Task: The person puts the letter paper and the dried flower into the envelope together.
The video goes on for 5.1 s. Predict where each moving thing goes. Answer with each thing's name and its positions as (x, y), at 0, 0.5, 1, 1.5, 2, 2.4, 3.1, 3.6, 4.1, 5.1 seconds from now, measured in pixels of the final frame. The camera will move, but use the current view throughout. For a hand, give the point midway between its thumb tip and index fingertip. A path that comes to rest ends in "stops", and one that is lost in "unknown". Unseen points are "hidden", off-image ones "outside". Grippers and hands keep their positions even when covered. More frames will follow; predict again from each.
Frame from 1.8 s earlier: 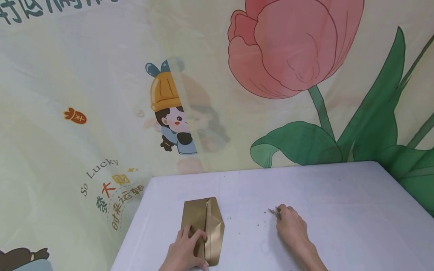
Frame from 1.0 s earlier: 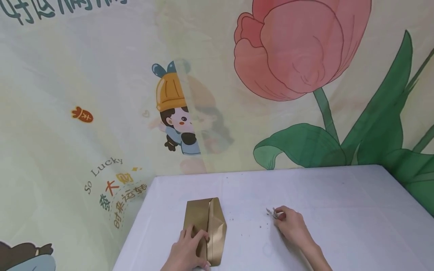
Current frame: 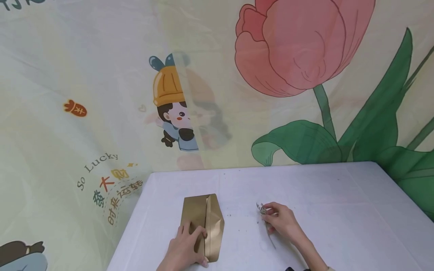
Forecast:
dried flower sprig: (264, 218) (264, 216) (263, 217) (261, 217) (259, 218) (253, 216) (245, 216) (240, 216) (237, 216) (229, 217)
right hand: (263, 214) (261, 213) (260, 214) (260, 215) (256, 214) (251, 215) (243, 214) (238, 213) (234, 214) (225, 215)

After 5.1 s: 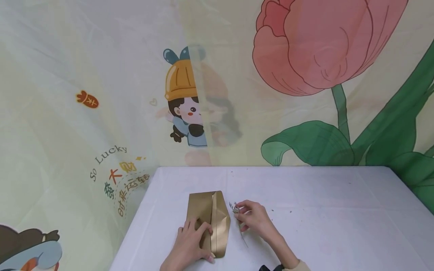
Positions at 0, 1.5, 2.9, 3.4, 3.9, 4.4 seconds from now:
dried flower sprig: (237, 216) (227, 217) (222, 219) (219, 219) stops
right hand: (233, 213) (224, 215) (219, 219) (218, 217) (216, 216) (214, 216)

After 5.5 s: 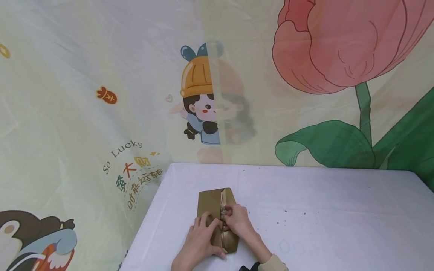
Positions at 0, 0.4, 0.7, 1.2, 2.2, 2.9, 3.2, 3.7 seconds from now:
left hand: (223, 243) (223, 243) (223, 243) (223, 243) (226, 243) (225, 242) (226, 239) (232, 226)
right hand: (222, 214) (222, 214) (221, 214) (221, 215) (224, 217) (222, 217) (222, 219) (242, 219)

